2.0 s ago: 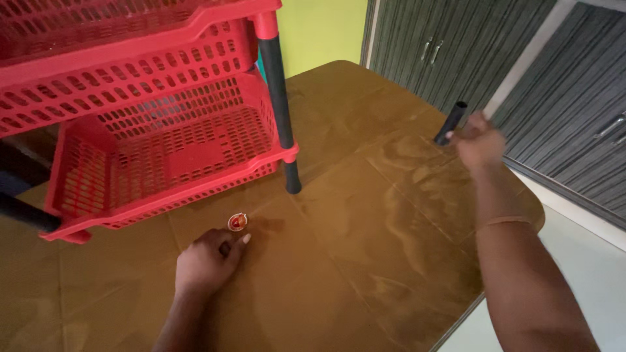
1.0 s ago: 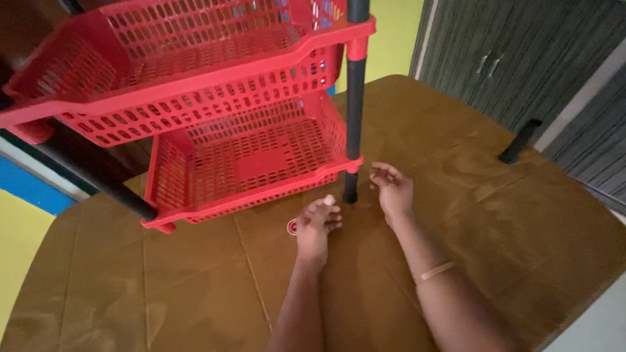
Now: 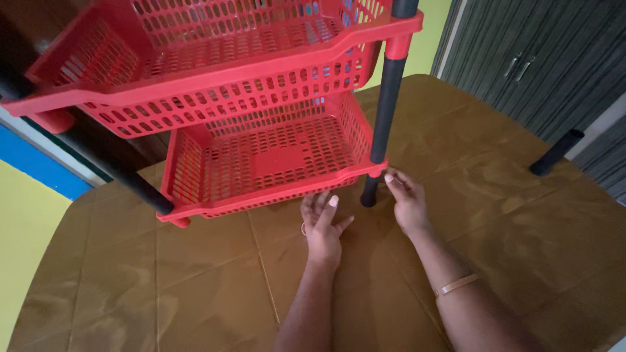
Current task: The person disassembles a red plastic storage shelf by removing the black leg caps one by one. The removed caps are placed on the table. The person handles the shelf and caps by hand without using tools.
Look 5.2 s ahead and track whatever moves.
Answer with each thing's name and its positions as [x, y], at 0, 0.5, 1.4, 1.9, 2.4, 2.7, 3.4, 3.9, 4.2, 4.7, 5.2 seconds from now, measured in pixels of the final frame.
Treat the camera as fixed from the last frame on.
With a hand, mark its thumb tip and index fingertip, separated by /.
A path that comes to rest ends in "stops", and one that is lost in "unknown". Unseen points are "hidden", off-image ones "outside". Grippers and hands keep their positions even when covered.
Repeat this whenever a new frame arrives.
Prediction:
left hand: [330, 202]/[314, 191] [302, 193]/[314, 183] [286, 194]/[310, 185] stops
right hand: [389, 177]/[381, 169] [373, 191]/[372, 175] [371, 191]/[373, 169] [371, 187]/[374, 164] [370, 188]/[372, 165] [369, 188]/[372, 166] [367, 187]/[371, 165] [369, 186]/[371, 165] [369, 187]/[371, 167] stops

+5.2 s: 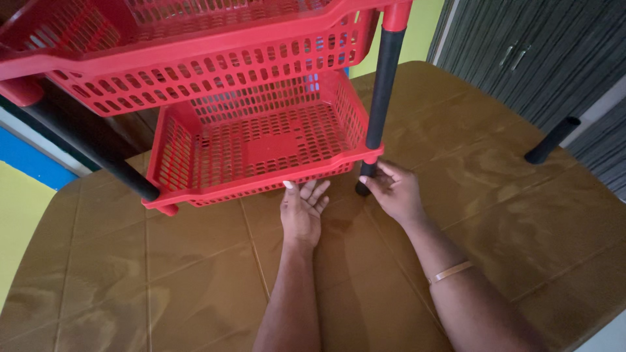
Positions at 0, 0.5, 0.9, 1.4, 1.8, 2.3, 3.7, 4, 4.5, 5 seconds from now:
left hand: [286, 182]/[303, 174] [286, 181]/[302, 173] [286, 181]/[302, 173] [285, 181]/[304, 173] [283, 182]/[303, 173] [285, 182]/[303, 172] [288, 184]/[302, 168] [292, 184]/[299, 164] [299, 188]/[297, 164] [297, 189]/[297, 168]

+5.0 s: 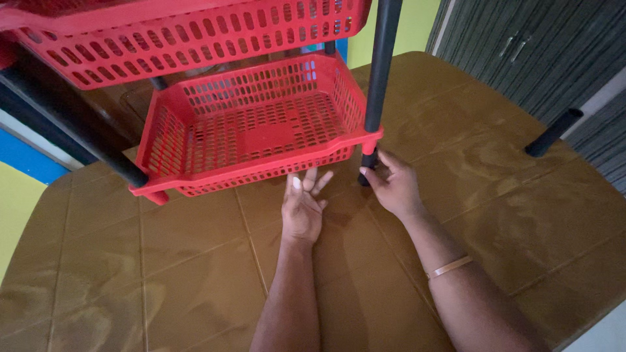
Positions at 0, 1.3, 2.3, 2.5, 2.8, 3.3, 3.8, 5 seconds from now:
red plastic storage shelf: [225, 76] [215, 82] [231, 91] [242, 89] [245, 90] [240, 89] [229, 77] [222, 85]
black leg cap: [367, 167] [382, 157] [405, 149] [454, 143] [544, 148] [577, 157] [571, 156] [571, 156]
left hand: [296, 181]/[296, 160] [289, 178]/[299, 163] [277, 179]/[294, 170] [274, 178]/[293, 169] [278, 176]/[296, 167] [275, 176]/[291, 167] [282, 176]/[299, 167] [272, 180]/[262, 181]
right hand: [363, 170]/[370, 142] [377, 160]/[386, 139] [393, 162]/[404, 144] [435, 154]/[446, 144] [516, 156]/[528, 156] [549, 169]/[563, 169] [622, 165]/outside [360, 145]/[351, 153]

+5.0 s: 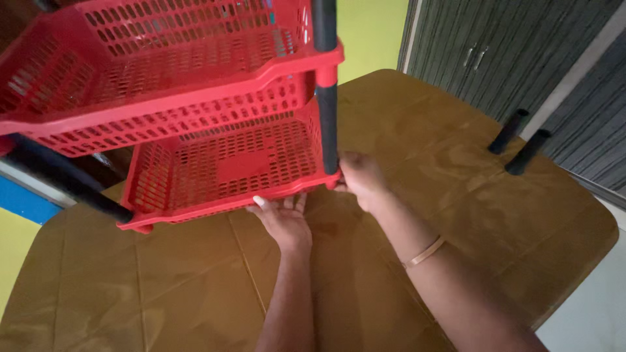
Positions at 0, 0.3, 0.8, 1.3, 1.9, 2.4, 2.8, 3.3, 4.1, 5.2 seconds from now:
red plastic storage shelf: [196, 112] [191, 118] [193, 115] [210, 112] [213, 112] [235, 115] [263, 122] [278, 129] [253, 129] [235, 127]
black leg cap: hidden hidden [341, 143] [341, 143] [341, 143] [341, 143] [341, 143] [370, 180] [373, 184] [365, 179]
left hand: [255, 200]/[246, 200] [277, 189]/[237, 204] [264, 200]/[233, 193] [243, 199]/[234, 182] [238, 202]/[234, 187] [235, 201]/[243, 194] [247, 198]/[249, 176] [250, 199]/[259, 178] [233, 194]/[252, 172] [215, 198]/[237, 175]
right hand: [337, 156]/[330, 165] [332, 171]/[323, 181] [327, 174]/[325, 178] [356, 165]/[359, 163] [358, 165]/[363, 161] [409, 144]/[397, 148] [412, 145]/[399, 151] [407, 145]/[392, 158] [392, 162]/[377, 164] [383, 169]/[371, 163]

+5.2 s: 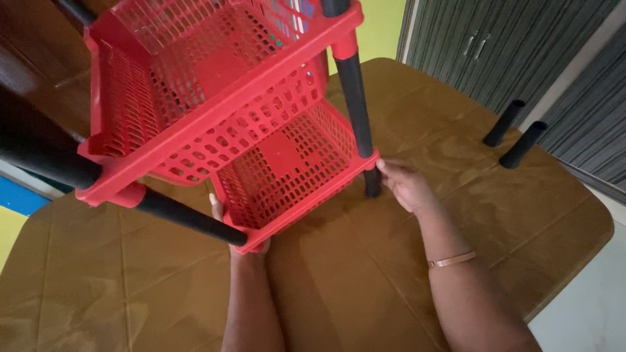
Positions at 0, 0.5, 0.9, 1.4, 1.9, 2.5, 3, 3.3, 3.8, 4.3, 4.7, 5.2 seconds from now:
red plastic storage shelf: [230, 122] [227, 122] [223, 117] [229, 124] [224, 122] [241, 127] [256, 131] [259, 130] [262, 134] [247, 132] [230, 131] [231, 124]
black leg cap: [373, 182] [375, 180] [371, 176] [374, 181] [371, 181] [392, 180] [391, 184] [391, 185] [383, 182] [381, 175] [388, 163] [454, 140]
left hand: [211, 197]/[232, 172] [209, 197]/[232, 172] [226, 197]/[242, 176] [235, 202]/[243, 181] [233, 201]/[241, 175] unknown
right hand: [381, 165]/[369, 159] [369, 178]/[363, 161] [364, 179]/[362, 158] [368, 182]/[363, 161] [365, 184]/[361, 168] [384, 169]/[375, 159] [377, 177]/[369, 173] [379, 179]/[369, 174] [383, 175]/[372, 156] [376, 166]/[373, 149] [373, 171]/[376, 157] [433, 152]/[442, 135]

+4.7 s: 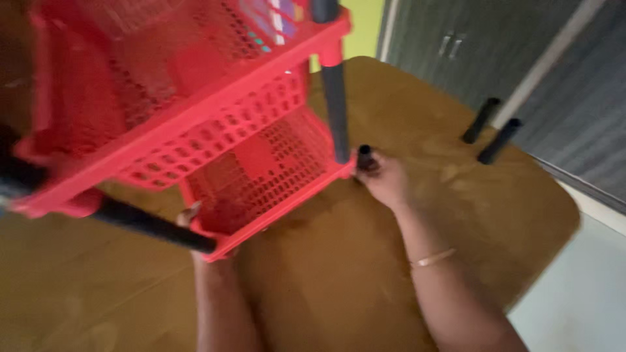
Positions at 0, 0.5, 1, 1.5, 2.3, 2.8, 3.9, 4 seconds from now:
red plastic storage shelf: [201, 132] [203, 124] [216, 125] [212, 130] [216, 127] stops
black leg cap: [365, 160] [424, 138] [531, 159] [527, 147] [522, 156] [522, 156] [526, 148] [527, 148]
left hand: [195, 205]/[202, 173] [190, 210]/[199, 181] [196, 208]/[208, 183] [198, 209]/[210, 184] [194, 209]/[208, 185] [194, 208]/[208, 185] [195, 209]/[221, 189] [195, 209]/[221, 188]
right hand: [350, 169]/[353, 154] [408, 148]/[416, 131] [513, 164]/[530, 155] [506, 164]/[541, 147] [500, 131]/[514, 112] [518, 123]/[549, 90] [500, 173]/[548, 146] [500, 175]/[571, 142]

